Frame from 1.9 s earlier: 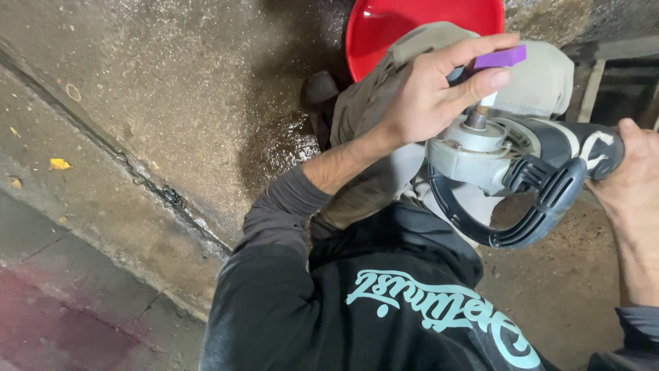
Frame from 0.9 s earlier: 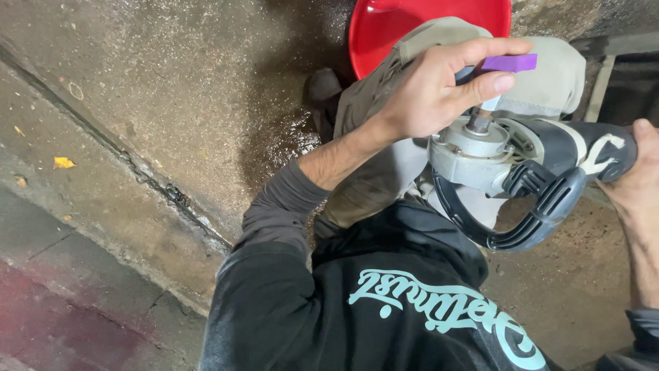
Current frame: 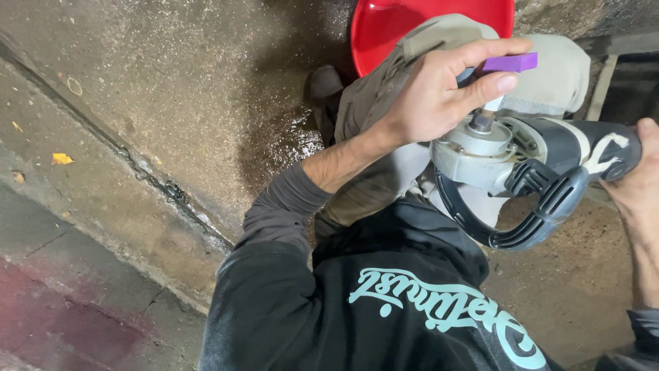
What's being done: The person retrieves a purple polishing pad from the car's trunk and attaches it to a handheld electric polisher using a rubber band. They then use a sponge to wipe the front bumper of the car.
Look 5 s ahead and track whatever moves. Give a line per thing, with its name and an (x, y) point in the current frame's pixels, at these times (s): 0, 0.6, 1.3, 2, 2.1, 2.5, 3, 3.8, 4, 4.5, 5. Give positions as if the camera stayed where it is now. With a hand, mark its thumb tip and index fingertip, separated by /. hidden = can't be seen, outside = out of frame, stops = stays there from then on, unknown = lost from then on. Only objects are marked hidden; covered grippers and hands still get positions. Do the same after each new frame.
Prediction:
electric polisher: (546, 148) (547, 148) (517, 149) (561, 148) (570, 138) (550, 147) (594, 167) stops
purple foam pad: (511, 63) (511, 65) (497, 73) (480, 127) (492, 107) (494, 118) (496, 114) (625, 15) outside outside (623, 50)
grey sandpaper piece: (468, 77) (467, 77) (457, 82) hidden hidden hidden (457, 89) outside outside (610, 15) (588, 24)
rubber band: hidden hidden hidden hidden hidden hidden (439, 85) (483, 47) (495, 37) (528, 9) (536, 26)
left hand: (508, 81)/(526, 45) (506, 85)/(526, 50) (492, 90)/(507, 62) (485, 121)/(503, 101) (493, 103)/(510, 87) (487, 123)/(514, 96) (457, 102)/(480, 51) outside outside (520, 22)/outside (590, 27)/(549, 54)
right hand: (593, 156)/(626, 146) (590, 149)/(624, 144) (594, 156)/(618, 137) (591, 133)/(578, 119) (605, 124)/(594, 110) (507, 191)/(541, 101) (483, 129)/(502, 98) outside outside (617, 13)/(653, 12) (572, 26)/outside

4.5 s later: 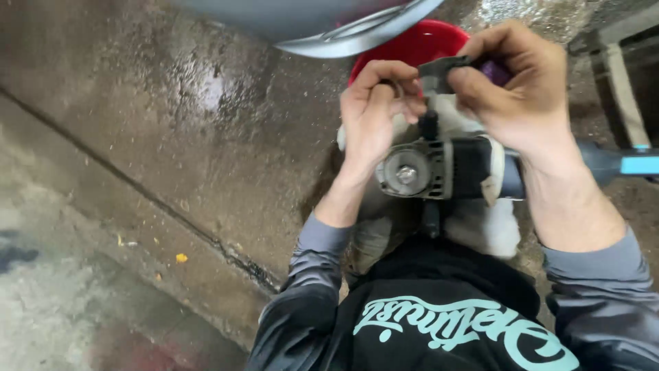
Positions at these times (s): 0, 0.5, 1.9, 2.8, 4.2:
purple foam pad: (494, 72) (469, 88) (413, 131) (393, 131) (387, 146)
grey sandpaper piece: (441, 74) (426, 86) (388, 146) (397, 146) (396, 161)
rubber band: (389, 89) (384, 103) (354, 151) (364, 164) (371, 183)
left hand: (392, 96)/(411, 75) (407, 96)/(412, 111) (366, 146)/(377, 139) (381, 156)/(375, 145) (387, 172)/(374, 161)
right hand: (448, 70)/(463, 64) (425, 87)/(444, 61) (414, 151)/(406, 118) (421, 130)/(394, 129) (416, 173)/(402, 131)

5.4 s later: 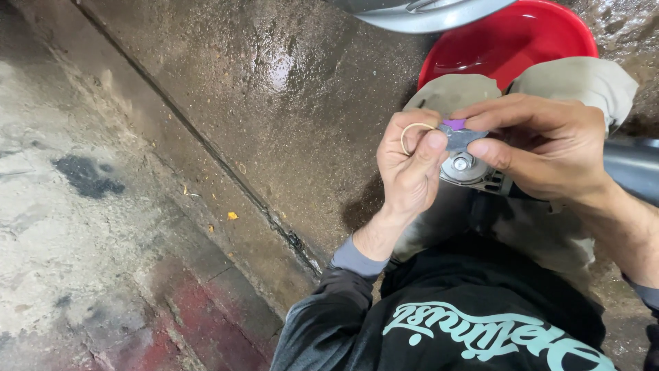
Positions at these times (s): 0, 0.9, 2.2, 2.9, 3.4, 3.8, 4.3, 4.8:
purple foam pad: (454, 124) (461, 148) (455, 122) (459, 134) (452, 136) (458, 143) (456, 132) (455, 141)
grey sandpaper piece: (460, 138) (467, 134) (455, 141) (461, 151) (455, 153) (463, 153) (463, 144) (464, 147)
rubber band: (415, 135) (422, 162) (414, 133) (417, 145) (417, 151) (422, 158) (421, 145) (419, 148)
left hand: (439, 137)/(434, 123) (445, 167)/(457, 142) (430, 140)/(451, 126) (435, 155)/(458, 136) (436, 161)/(452, 136) (441, 168)/(460, 139) (440, 155)/(458, 126) (438, 157)/(453, 127)
right hand: (473, 150)/(474, 126) (474, 151)/(488, 134) (473, 161)/(479, 118) (475, 157)/(489, 147) (474, 158)/(487, 150) (478, 153)/(481, 143) (476, 146)/(471, 135) (484, 145)/(486, 124)

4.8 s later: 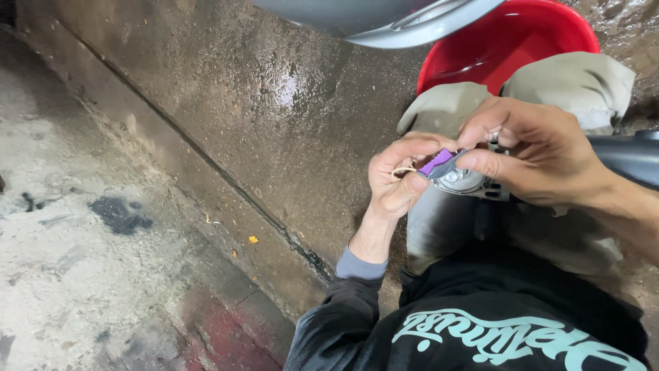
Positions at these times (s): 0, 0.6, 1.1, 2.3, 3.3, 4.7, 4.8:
purple foam pad: (437, 162) (445, 162) (438, 133) (424, 120) (498, 69) (451, 119) (438, 136)
grey sandpaper piece: (446, 167) (454, 168) (448, 140) (439, 120) (518, 71) (467, 121) (454, 135)
rubber band: (404, 171) (415, 170) (411, 156) hidden (405, 133) (395, 124) (380, 120)
left hand: (422, 179)/(433, 148) (434, 179)/(442, 152) (427, 155)/(435, 120) (406, 113)/(410, 88) (303, 167)/(321, 189) (340, 119)/(367, 93) (335, 116)/(350, 83)
right hand: (464, 163)/(464, 144) (472, 154)/(477, 143) (452, 142)/(460, 121) (447, 145)/(429, 107) (521, 104)/(480, 70) (475, 145)/(449, 111) (465, 159)/(441, 128)

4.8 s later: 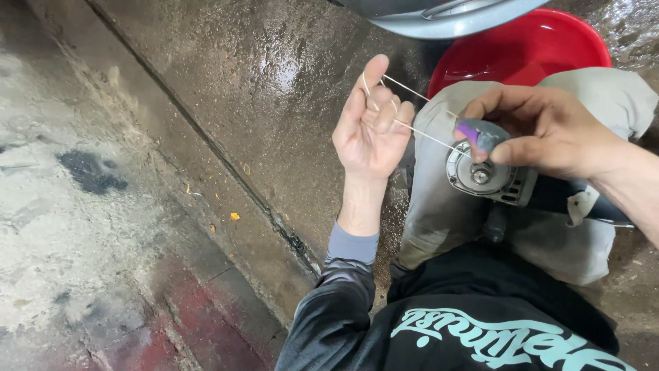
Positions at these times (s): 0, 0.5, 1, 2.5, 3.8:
purple foam pad: (470, 133) (460, 168) (466, 130) (470, 112) (483, 75)
grey sandpaper piece: (487, 135) (481, 168) (486, 131) (490, 116) (503, 82)
rubber band: (412, 108) (442, 108) (436, 121) (435, 111) (461, 66)
left hand: (364, 97)/(386, 64) (456, 111)/(455, 99) (439, 121)/(448, 109) (418, 112)/(446, 114) (453, 72)/(459, 61)
right hand: (496, 160)/(473, 126) (480, 192)/(449, 160) (491, 158)/(473, 122) (494, 143)/(474, 106) (508, 106)/(476, 84)

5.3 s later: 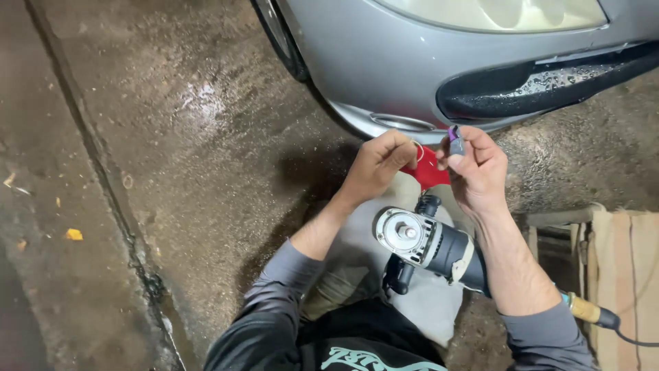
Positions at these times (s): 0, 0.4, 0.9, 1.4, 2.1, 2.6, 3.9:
purple foam pad: (453, 134) (435, 160) hidden hidden hidden hidden (402, 145)
grey sandpaper piece: (457, 145) (445, 163) (442, 160) (426, 170) (408, 183) (409, 185) (394, 153)
rubber band: (418, 150) (416, 137) (421, 151) (413, 156) (407, 169) (408, 165) (396, 172)
left hand: (416, 150)/(413, 162) (413, 136)/(419, 150) (421, 163)/(427, 136) (412, 178)/(418, 157) (412, 184)/(403, 182) (407, 182)/(399, 189) (406, 162)/(376, 159)
right hand: (452, 158)/(455, 135) (427, 173)/(453, 150) (430, 167)/(454, 153) (429, 186)/(435, 163) (401, 205)/(401, 173) (403, 209)/(406, 176) (424, 212)/(410, 226)

